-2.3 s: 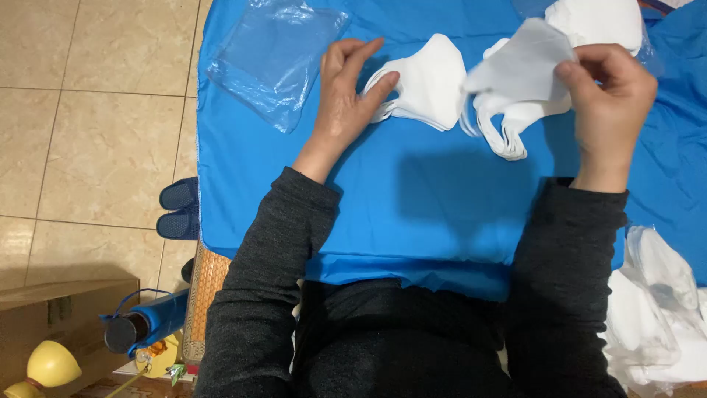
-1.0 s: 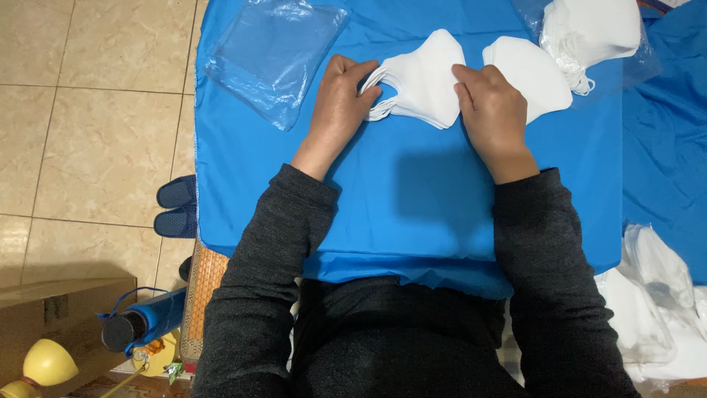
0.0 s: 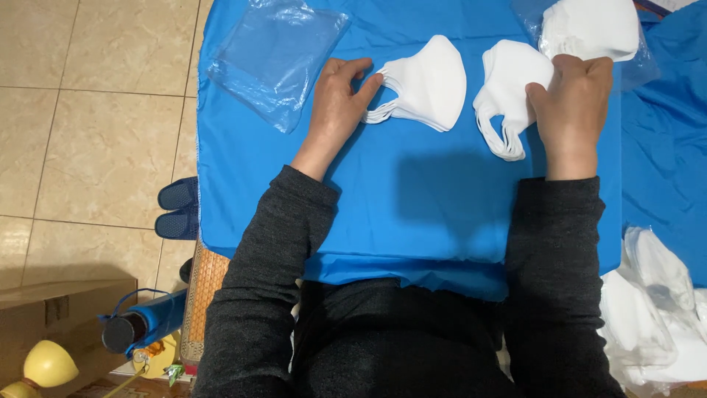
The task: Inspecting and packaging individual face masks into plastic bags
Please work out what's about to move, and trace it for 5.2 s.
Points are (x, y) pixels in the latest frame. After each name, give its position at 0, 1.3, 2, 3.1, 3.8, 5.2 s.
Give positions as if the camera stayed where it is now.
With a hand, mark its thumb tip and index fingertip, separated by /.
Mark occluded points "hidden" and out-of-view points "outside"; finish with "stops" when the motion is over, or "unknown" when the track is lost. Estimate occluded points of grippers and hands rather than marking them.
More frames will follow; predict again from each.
white face mask: (515, 80) (448, 66) (425, 77) (429, 82) (429, 82) hidden
white face mask: hidden hidden (521, 80) (521, 80) (513, 82) (427, 82)
left hand: (378, 77)/(372, 61) (403, 85)/(391, 34) (373, 79)/(377, 55) (382, 81)/(374, 62) (380, 79)/(372, 59) (377, 81)/(379, 57)
right hand: (538, 90)/(558, 60) (485, 78)/(493, 53) (460, 90)/(461, 64) (537, 86)/(557, 45) (541, 92)/(551, 57) (463, 89)/(462, 62)

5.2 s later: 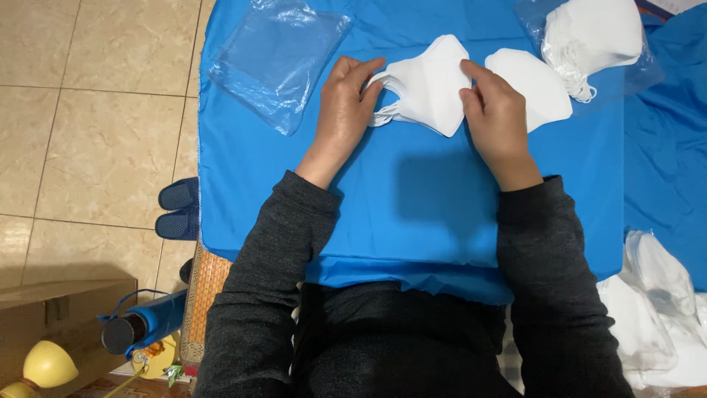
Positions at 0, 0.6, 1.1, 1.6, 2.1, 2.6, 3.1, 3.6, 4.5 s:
white face mask: (535, 85) (535, 85) (535, 85) (535, 85) (518, 88) (526, 88) (466, 69) (437, 79) (434, 86)
left hand: (380, 82)/(382, 58) (378, 90)/(379, 69) (387, 83)/(375, 60) (385, 80)/(374, 57) (386, 80)/(374, 57) (391, 79)/(378, 46) (413, 98)/(404, 44) (381, 82)/(382, 56) (386, 85)/(376, 63)
right hand: (466, 90)/(465, 64) (463, 91)/(459, 73) (535, 84)/(546, 49) (540, 105)/(543, 90) (534, 104)/(552, 69) (556, 86)/(558, 77) (498, 80)/(503, 61) (472, 88)/(473, 62) (535, 90)/(553, 51)

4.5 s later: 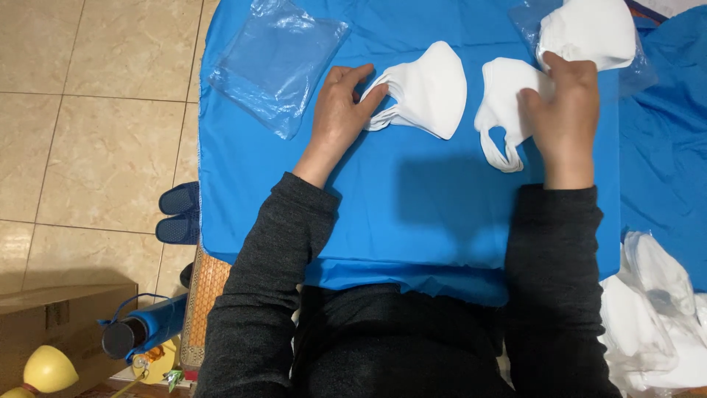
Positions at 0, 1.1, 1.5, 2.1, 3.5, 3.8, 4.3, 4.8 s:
white face mask: (508, 94) (516, 93) (529, 87) (441, 73) (431, 87) stops
left hand: (383, 87)/(373, 66) (380, 86)/(371, 63) (387, 84)/(377, 55) (375, 75)/(371, 41) (384, 88)/(373, 66) (384, 88)/(373, 66) (385, 88)/(373, 64) (390, 85)/(376, 56)
right hand: (531, 91)/(547, 53) (551, 93)/(549, 87) (564, 81)/(567, 69) (476, 83)/(493, 44) (523, 109)/(535, 73) (522, 106)/(548, 63) (520, 110)/(549, 64) (546, 83)/(549, 76)

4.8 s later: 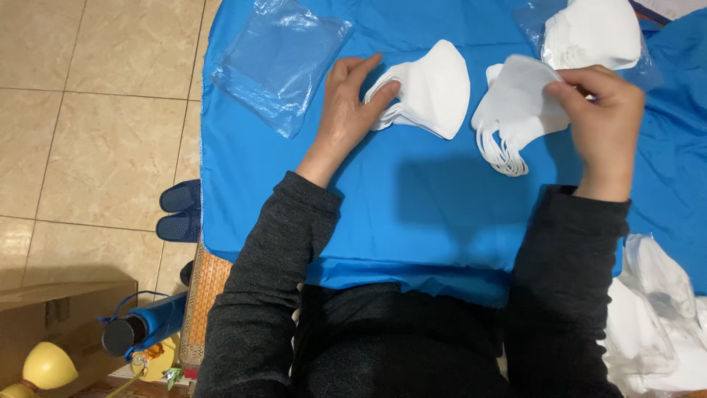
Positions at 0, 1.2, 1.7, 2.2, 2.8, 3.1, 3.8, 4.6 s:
white face mask: (521, 97) (433, 85) (432, 87) (435, 88) (435, 88) (435, 88) hidden hidden
white face mask: hidden (530, 100) (530, 100) (530, 100) (530, 100) (516, 96) (453, 84) (432, 87)
left hand: (394, 85)/(380, 55) (387, 87)/(380, 57) (382, 91)/(380, 67) (387, 85)/(379, 64) (387, 86)/(378, 63) (388, 85)/(377, 58) (418, 108)/(415, 52) (382, 88)/(381, 59)
right hand: (550, 84)/(554, 77) (464, 91)/(463, 67) (467, 95)/(464, 74) (532, 111)/(541, 60) (530, 114)/(544, 71) (527, 112)/(549, 80) (486, 88)/(484, 65) (466, 93)/(468, 67)

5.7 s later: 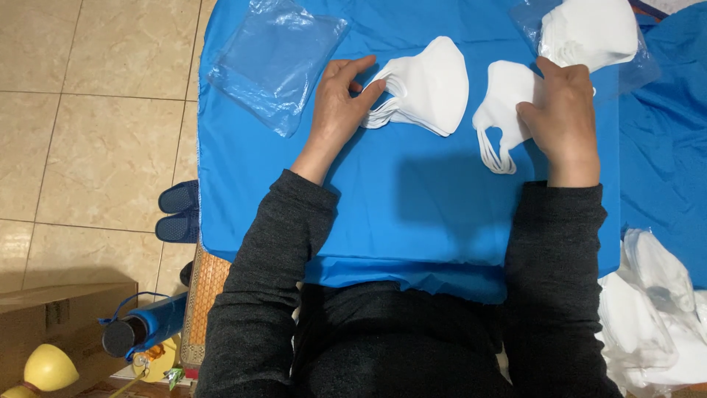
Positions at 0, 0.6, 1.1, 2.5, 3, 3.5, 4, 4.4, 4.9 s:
white face mask: (507, 96) (510, 95) (519, 116) (427, 85) (433, 85) (433, 85) (433, 85) (433, 85) hidden
white face mask: hidden hidden (510, 103) (510, 103) (510, 103) (510, 103) (509, 105) (513, 120) (443, 77)
left hand: (381, 82)/(374, 57) (386, 79)/(375, 49) (403, 90)/(399, 51) (372, 96)/(375, 67) (385, 84)/(373, 60) (382, 80)/(375, 51) (383, 79)/(376, 49) (400, 95)/(402, 50) (383, 75)/(375, 36)
right hand: (527, 107)/(543, 57) (526, 107)/(541, 68) (547, 102)/(542, 99) (461, 88)/(458, 70) (517, 83)/(520, 50) (522, 115)/(542, 64) (533, 114)/(539, 90) (548, 103)/(561, 88) (478, 79)/(492, 44)

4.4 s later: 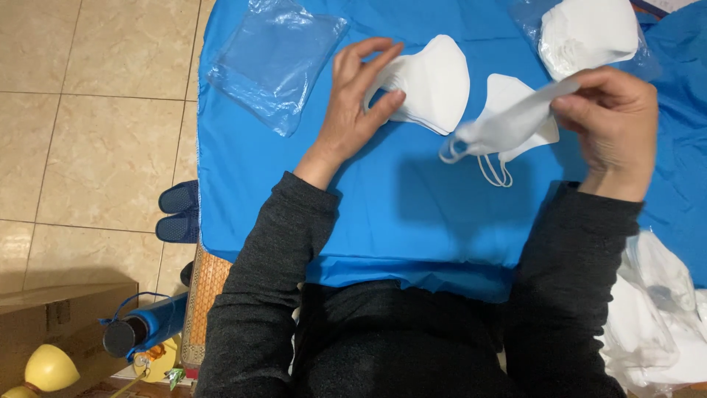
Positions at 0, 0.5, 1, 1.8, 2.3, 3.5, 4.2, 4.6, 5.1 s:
white face mask: (515, 118) (443, 75) (432, 83) (432, 84) (432, 84) hidden hidden hidden hidden
white face mask: (508, 94) (508, 94) (508, 94) (508, 94) (508, 94) (438, 75) (431, 84) (436, 89) (452, 71)
stack of white face masks: (433, 86) (433, 86) (433, 86) (433, 86) (433, 86) (433, 86) (433, 86) (433, 95) (452, 84)
left hand: (401, 93)/(402, 48) (383, 74)/(375, 34) (378, 81)/(379, 52) (383, 87)/(372, 60) (381, 77)/(371, 48) (371, 71)/(369, 39) (387, 80)/(367, 43) (430, 73)/(391, 59) (439, 87)/(426, 63)
right hand: (549, 101)/(562, 87) (478, 77)/(493, 42) (466, 85)/(470, 55) (489, 83)/(489, 57) (528, 118)/(539, 68) (467, 82)/(488, 41) (467, 81)/(489, 45) (445, 97)/(479, 50) (448, 97)/(491, 33)

